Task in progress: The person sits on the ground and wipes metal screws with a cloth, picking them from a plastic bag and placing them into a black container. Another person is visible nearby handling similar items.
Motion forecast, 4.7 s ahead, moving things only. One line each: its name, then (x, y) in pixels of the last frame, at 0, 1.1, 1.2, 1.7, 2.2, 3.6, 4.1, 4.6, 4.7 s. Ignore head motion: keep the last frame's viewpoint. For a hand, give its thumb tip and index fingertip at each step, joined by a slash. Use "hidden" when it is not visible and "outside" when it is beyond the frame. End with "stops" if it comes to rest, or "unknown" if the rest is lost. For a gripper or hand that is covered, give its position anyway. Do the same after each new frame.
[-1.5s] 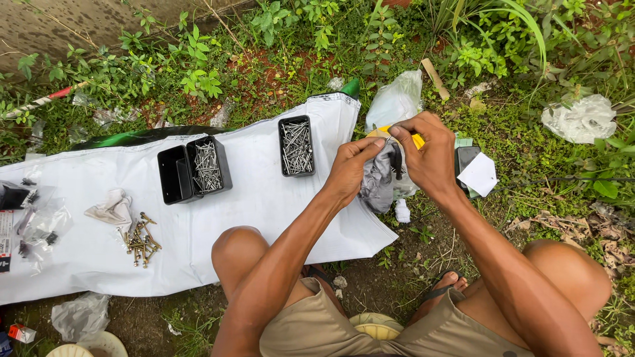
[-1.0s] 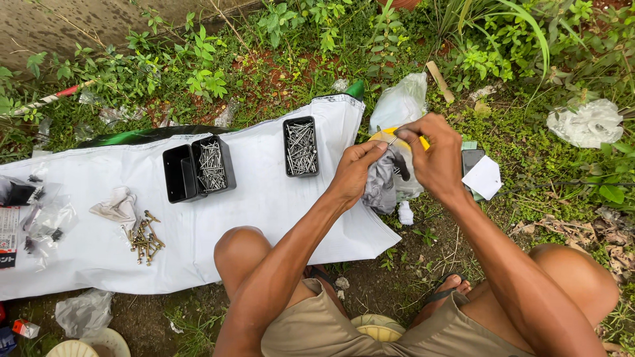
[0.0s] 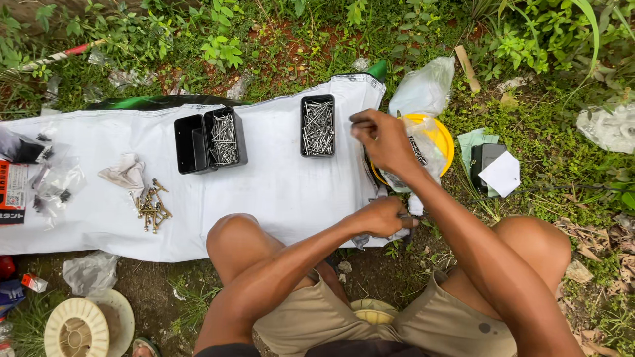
grey cloth: (382, 230) (378, 152) (381, 156) (398, 159) (400, 164) (411, 167) stops
silver screw: hidden (426, 138) (422, 129) (424, 126) (416, 122) (420, 119) (419, 119) (417, 120) (415, 123)
left hand: (419, 217)/(398, 229) (370, 106)/(375, 113) (377, 113)/(381, 122) (403, 124)/(405, 134) (415, 136)/(416, 130) (421, 138)/(428, 134) (423, 133)/(430, 140) (420, 130)/(421, 145) (422, 132)/(426, 138)
right hand: (354, 134)/(352, 121) (431, 143)/(430, 141) (433, 136)/(428, 134) (429, 131)/(432, 121) (421, 132)/(419, 121) (433, 126)/(430, 118) (428, 127)/(426, 120) stops

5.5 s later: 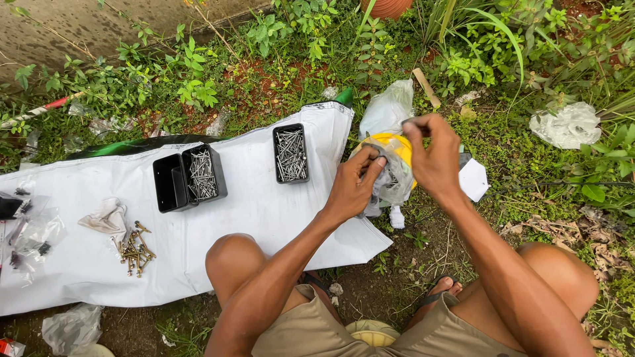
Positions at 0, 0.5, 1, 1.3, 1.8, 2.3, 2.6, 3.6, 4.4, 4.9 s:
grey cloth: (376, 183) (377, 188) (373, 188) (366, 191) (364, 243) (362, 202) (352, 174) (363, 180) stops
silver screw: (406, 122) (373, 147) (377, 145) (395, 130) (302, 154) hidden hidden hidden hidden hidden
silver screw: hidden hidden hidden hidden hidden hidden hidden (380, 139) (376, 152) (371, 154)
left hand: (382, 156)/(384, 167) (372, 150)/(373, 150) (380, 159)/(374, 155) (379, 165)/(375, 160) (385, 207)/(386, 205) (369, 172)/(370, 167) (349, 142)/(349, 141) (360, 145)/(368, 154) (359, 144)/(366, 145) (367, 146)/(366, 142)
right hand: (408, 126)/(404, 130) (380, 148)/(386, 151) (384, 143)/(391, 156) (398, 123)/(400, 129) (308, 159)/(307, 152) (385, 158)/(386, 155) (387, 186)/(388, 186) (386, 138)/(386, 134) (374, 157)/(371, 163) (371, 153)/(367, 163)

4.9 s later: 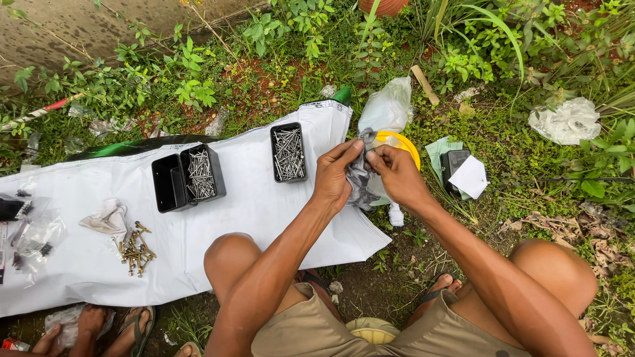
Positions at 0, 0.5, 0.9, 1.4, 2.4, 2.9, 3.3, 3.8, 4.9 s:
grey cloth: (360, 173) (362, 174) (361, 168) (354, 170) (361, 174) (371, 185) (372, 188) (371, 183) (366, 221)
silver screw: (367, 152) (366, 143) (365, 148) (370, 144) (382, 135) (369, 146) (391, 139) (372, 145) (328, 147)
left hand: (362, 143)/(362, 140) (365, 145)/(363, 139) (355, 139)/(359, 135) (339, 132)/(345, 139) (362, 142)/(365, 147) (367, 147)/(375, 162) (372, 154)/(378, 153) (367, 152)/(366, 151) (382, 215)/(380, 204)
right hand: (367, 151)/(363, 161) (368, 144)/(365, 154) (368, 149)/(364, 157) (360, 164)/(370, 166) (383, 136)/(385, 129) (372, 152)/(370, 145) (397, 135)/(396, 131) (374, 147)/(380, 150) (331, 153)/(334, 147)

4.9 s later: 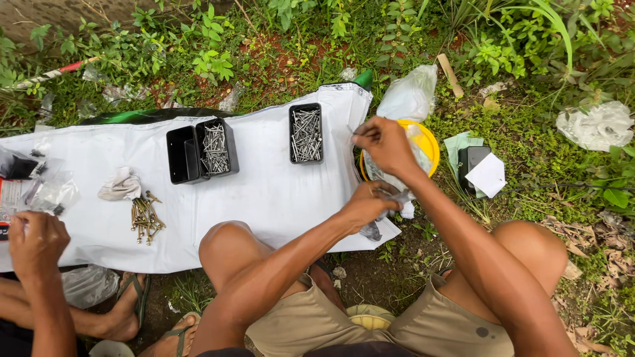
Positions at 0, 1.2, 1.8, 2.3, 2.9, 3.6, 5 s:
grey cloth: (383, 210) (370, 170) (364, 167) (384, 169) (385, 167) (386, 172) (388, 174)
silver screw: hidden hidden (403, 142) (392, 144) (396, 127) stops
left hand: (401, 206)/(398, 195) (373, 136)/(372, 133) (370, 129)/(371, 129) (382, 131)/(388, 137) (392, 138)/(394, 138) (393, 133)/(396, 138) (399, 140)/(404, 145)
right hand: (354, 138)/(358, 132) (400, 168)/(397, 170) (407, 150)/(406, 147) (397, 135)/(398, 133) (402, 131)/(402, 129) (399, 134)/(401, 142) (404, 130)/(401, 128)

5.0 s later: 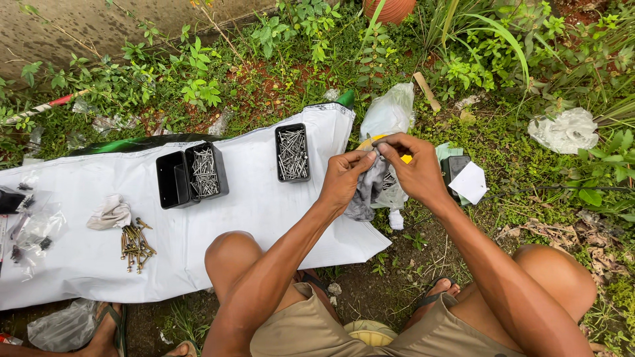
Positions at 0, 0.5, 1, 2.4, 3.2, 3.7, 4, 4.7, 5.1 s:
grey cloth: (367, 186) (365, 189) (364, 182) (372, 218) (355, 182) (350, 176) (351, 175) (365, 175) (367, 171)
silver screw: (373, 144) (371, 145) (392, 137) (324, 147) hidden hidden hidden hidden hidden
silver screw: hidden hidden hidden hidden hidden hidden (386, 154) (371, 148) (365, 160)
left hand: (375, 154)/(381, 158) (371, 154)/(378, 165) (365, 152)/(369, 153) (388, 205)/(383, 208) (356, 149)/(353, 149) (349, 144)/(349, 146) (347, 142)/(349, 146) (345, 141)/(359, 144) (363, 145)/(366, 141)
right hand: (378, 145)/(375, 143) (377, 150)/(373, 146) (401, 132)/(397, 132) (328, 152)/(325, 143) (387, 181)/(384, 184) (383, 178)/(382, 175) (387, 159)/(387, 154) (374, 158)/(380, 152) (366, 165)/(379, 152)

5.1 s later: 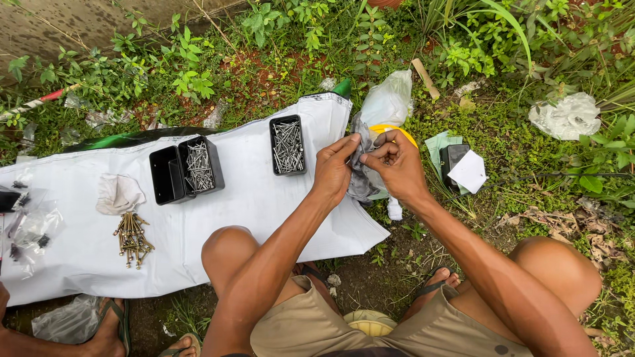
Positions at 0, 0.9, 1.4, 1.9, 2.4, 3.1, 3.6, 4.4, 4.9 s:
grey cloth: (363, 164) (361, 160) (361, 161) (360, 162) (357, 164) (369, 166) (365, 174) (372, 210) (365, 214)
silver screw: (361, 152) (357, 156) (358, 156) (359, 153) (361, 146) (373, 136) (369, 139) (362, 132) (301, 149)
left hand: (359, 136)/(361, 132) (361, 138)/(360, 135) (364, 138)/(361, 139) (364, 139)/(362, 138) (348, 129)/(354, 132) (372, 145)/(376, 144) (370, 143)/(374, 152) (380, 190)/(381, 197) (393, 229)/(390, 220)
right hand: (362, 157)/(375, 143) (355, 156)/(373, 143) (361, 156)/(376, 145) (362, 156)/(376, 146) (362, 155)/(362, 145) (379, 136)/(370, 127) (374, 142)/(370, 137) (365, 140)/(366, 133) (306, 154)/(302, 142)

